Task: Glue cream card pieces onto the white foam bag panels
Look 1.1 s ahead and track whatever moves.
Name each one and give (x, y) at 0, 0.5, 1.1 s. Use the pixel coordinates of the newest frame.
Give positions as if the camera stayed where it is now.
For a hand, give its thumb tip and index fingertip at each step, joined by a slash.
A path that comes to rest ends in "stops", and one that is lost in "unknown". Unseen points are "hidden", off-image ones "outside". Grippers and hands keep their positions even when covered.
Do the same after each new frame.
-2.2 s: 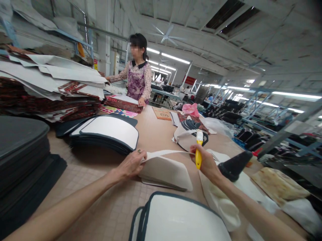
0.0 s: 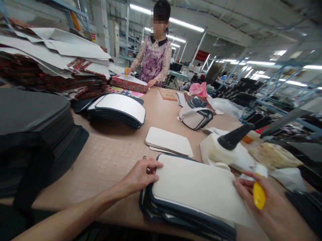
yellow-handled glue brush: (259, 189) (248, 189) (240, 194)
cream card piece: (199, 187) (186, 180) (187, 180)
right hand: (232, 180)/(238, 173) (233, 181)/(233, 174) (231, 184)/(228, 180)

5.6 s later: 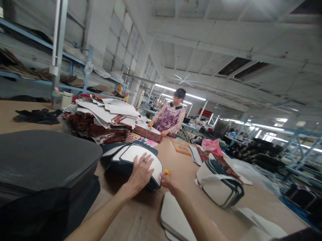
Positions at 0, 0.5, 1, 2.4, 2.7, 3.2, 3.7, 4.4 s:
yellow-handled glue brush: hidden hidden (216, 167) hidden hidden hidden outside (231, 226)
white foam panel with dark edge: (142, 161) (140, 160) (160, 158) outside outside outside outside (152, 214)
left hand: (150, 167)/(151, 159) (128, 159)/(120, 149) (129, 148)/(127, 147) (209, 238)/(204, 239) (212, 229)/(201, 235) (210, 197)/(192, 202) (186, 179)/(179, 191) (132, 145)/(130, 152)

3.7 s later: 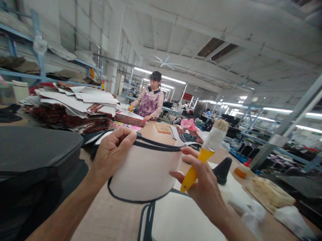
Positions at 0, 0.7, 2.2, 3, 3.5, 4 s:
yellow-handled glue brush: (202, 159) (171, 160) (186, 157) (181, 158) (183, 169) (187, 181)
white foam panel with dark edge: (146, 171) (126, 168) (179, 202) stops
white foam panel with dark edge: hidden (135, 139) (120, 143) stops
left hand: (137, 136)/(134, 144) (104, 125)/(105, 132) (155, 182)/(159, 183) (150, 175)/(157, 175) (148, 170)/(150, 173) unknown
right hand: (174, 172)/(180, 160) (157, 166)/(158, 161) (180, 154)/(179, 159) (176, 159)/(177, 163) (177, 168)/(180, 172) (180, 182)/(180, 188)

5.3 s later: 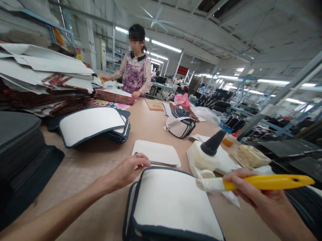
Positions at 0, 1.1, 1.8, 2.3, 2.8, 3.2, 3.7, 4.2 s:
yellow-handled glue brush: (254, 183) (208, 128) (247, 201) (240, 197) (243, 191) (240, 199) (228, 205) (226, 205)
cream card piece: (156, 153) (167, 131) (188, 196) (185, 200) (187, 202) (178, 197) (174, 196) (175, 196)
left hand: (143, 169)/(150, 171) (136, 130)/(136, 128) (148, 184)/(150, 171) (144, 194)/(147, 182) (142, 204)/(149, 191) (142, 196)/(147, 186) (148, 194)/(147, 182) (146, 194)/(146, 182)
right hand: (227, 178)/(223, 179) (194, 131)/(195, 124) (224, 191)/(227, 181) (217, 188)/(221, 180) (221, 185)/(224, 176) (218, 192)/(221, 181) (214, 196)/(212, 190) (212, 196)/(211, 192)

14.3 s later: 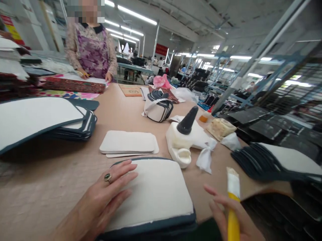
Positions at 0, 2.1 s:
yellow-handled glue brush: (233, 208) (157, 174)
left hand: (128, 192)/(141, 176) (144, 194)/(146, 173)
right hand: (211, 207)/(212, 201) (153, 180)/(147, 166)

